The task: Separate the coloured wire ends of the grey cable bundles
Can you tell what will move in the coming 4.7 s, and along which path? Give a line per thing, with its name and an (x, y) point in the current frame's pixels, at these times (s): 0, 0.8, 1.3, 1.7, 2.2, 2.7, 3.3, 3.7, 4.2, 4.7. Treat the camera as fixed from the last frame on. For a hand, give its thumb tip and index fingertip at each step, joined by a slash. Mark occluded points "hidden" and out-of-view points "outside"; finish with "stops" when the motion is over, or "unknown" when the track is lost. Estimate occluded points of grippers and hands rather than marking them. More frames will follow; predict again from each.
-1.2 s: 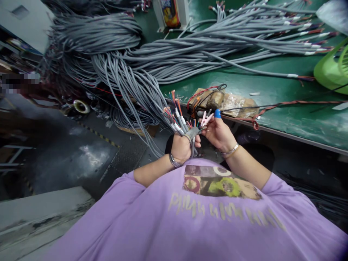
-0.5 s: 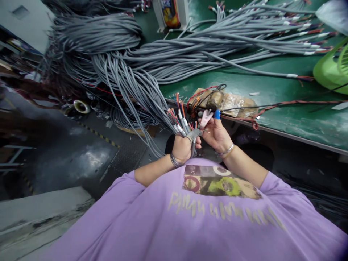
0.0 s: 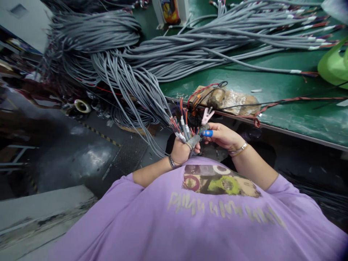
bundle of grey cables with coloured wire ends: (183, 131) (185, 131) (184, 123) (186, 125) (183, 126) (178, 123) (183, 124) (181, 128) (186, 133) (182, 135)
left hand: (200, 135)/(196, 141) (203, 136)/(199, 142) (204, 128)/(200, 134) (206, 129)/(201, 134) (203, 130)/(198, 135) (199, 124)/(196, 128) (204, 126)/(197, 131) (201, 130)/(195, 134) (204, 140)/(200, 142) (198, 139)/(197, 140)
right hand: (204, 134)/(204, 134) (199, 132)/(202, 133) (214, 108)/(205, 120) (216, 102)/(202, 114) (220, 104)/(202, 118) (214, 108)/(206, 119) (213, 102)/(203, 113) (220, 107)/(204, 120) (204, 139)/(204, 135) (230, 131)/(231, 129)

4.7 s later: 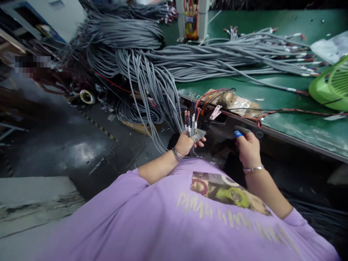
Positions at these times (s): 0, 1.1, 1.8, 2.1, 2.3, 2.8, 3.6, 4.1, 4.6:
bundle of grey cables with coloured wire ends: (190, 128) (195, 132) (189, 126) (192, 128) (193, 128) (182, 125) (194, 131) (184, 126) (185, 126)
left hand: (205, 132)/(203, 135) (211, 140)/(202, 145) (201, 126)/(206, 127) (205, 128)/(205, 134) (204, 130)/(200, 142) (196, 124)/(193, 132) (208, 138)/(202, 144) (200, 127)/(196, 133) (201, 128)/(195, 134)
right hand: (234, 131)/(235, 130) (208, 129)/(208, 130) (201, 133)/(201, 134) (203, 130)/(207, 138) (202, 131)/(206, 139) (207, 131)/(207, 132) (201, 130)/(206, 132) (201, 129)/(204, 133) (200, 127)/(201, 128)

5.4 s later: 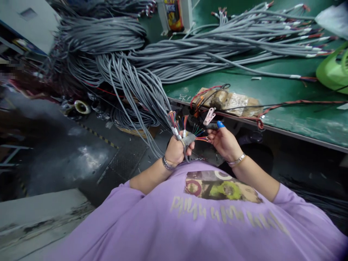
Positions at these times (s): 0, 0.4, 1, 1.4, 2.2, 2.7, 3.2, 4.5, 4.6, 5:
bundle of grey cables with coloured wire ends: (179, 133) (188, 127) (190, 129) (190, 129) (187, 128) (188, 128) (188, 130) (184, 132) (184, 132) (185, 129)
left hand: (196, 135)/(191, 140) (206, 133)/(199, 139) (207, 135)/(199, 142) (207, 135)/(199, 141) (205, 133)/(198, 139) (207, 132)/(199, 139) (207, 134)/(199, 141) (202, 134)/(197, 141) (201, 134)/(197, 139) (204, 129)/(198, 134)
right hand: (216, 119)/(211, 128) (212, 115)/(211, 122) (217, 107)/(205, 115) (218, 107)/(205, 116) (219, 106)/(207, 116) (218, 105)/(208, 116) (223, 104)/(208, 116) (222, 104)/(207, 117) (217, 106)/(208, 116) (215, 111)/(213, 120)

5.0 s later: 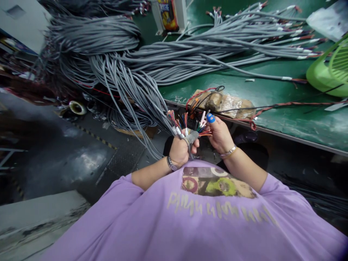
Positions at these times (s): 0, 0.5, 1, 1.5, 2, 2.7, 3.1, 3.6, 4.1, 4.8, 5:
bundle of grey cables with coloured wire ends: (181, 132) (182, 132) (182, 133) (183, 132) (182, 132) (179, 133) (180, 132) (180, 137) (188, 139) (185, 138) (179, 137)
left hand: (199, 132)/(194, 137) (200, 132)/(195, 138) (199, 131)/(195, 138) (200, 131)/(196, 138) (199, 133)/(194, 138) (197, 132)/(193, 137) (197, 132)/(193, 138) (196, 137)/(192, 142) (205, 145)/(196, 150) (202, 143)/(197, 149) (197, 137)/(194, 143)
right hand: (209, 114)/(208, 122) (215, 106)/(204, 118) (214, 105)/(204, 116) (213, 106)/(205, 116) (214, 105)/(205, 118) (214, 113)/(207, 122) (211, 108)/(204, 116) (210, 124)/(201, 132) (195, 140)/(198, 141) (195, 136)/(200, 138) (195, 133)/(202, 137)

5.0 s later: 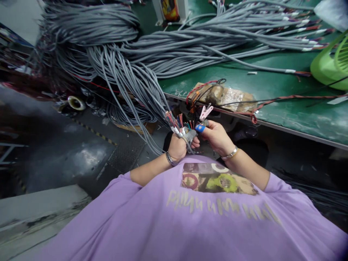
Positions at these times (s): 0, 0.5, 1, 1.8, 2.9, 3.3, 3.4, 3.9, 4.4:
bundle of grey cables with coloured wire ends: (179, 130) (175, 129) (183, 124) (185, 122) (183, 123) (180, 127) (179, 129) (182, 124) (179, 129)
left hand: (197, 130)/(194, 137) (194, 126)/(191, 133) (202, 127)/(197, 132) (204, 127)/(198, 132) (203, 127)/(197, 133) (199, 129)/(195, 134) (198, 129)/(195, 135) (202, 123)/(197, 130) (199, 127)/(194, 134)
right hand: (195, 126)/(202, 130) (198, 130)/(202, 131) (217, 97)/(202, 113) (217, 99)/(200, 111) (213, 100)/(203, 111) (216, 98)/(203, 113) (214, 99)/(203, 112) (212, 100)/(202, 112) (217, 100)/(204, 112)

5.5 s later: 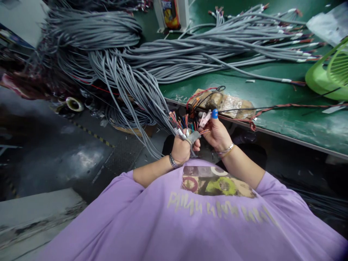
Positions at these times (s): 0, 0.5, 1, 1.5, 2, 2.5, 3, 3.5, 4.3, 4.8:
left hand: (201, 131)/(195, 137) (202, 140)/(197, 147) (200, 137)/(196, 143) (199, 137)/(196, 143) (198, 135)/(195, 139) (199, 136)/(195, 141) (202, 131)/(199, 136) (204, 131)/(200, 136) (200, 135)/(197, 142) (200, 130)/(197, 135)
right hand: (215, 107)/(204, 117) (199, 137)/(200, 138) (201, 138)/(201, 137) (195, 134)/(201, 137) (211, 125)/(206, 131) (202, 129)/(208, 132) (210, 113)/(203, 124) (216, 108)/(201, 119) (214, 107)/(203, 119) (212, 106)/(204, 117)

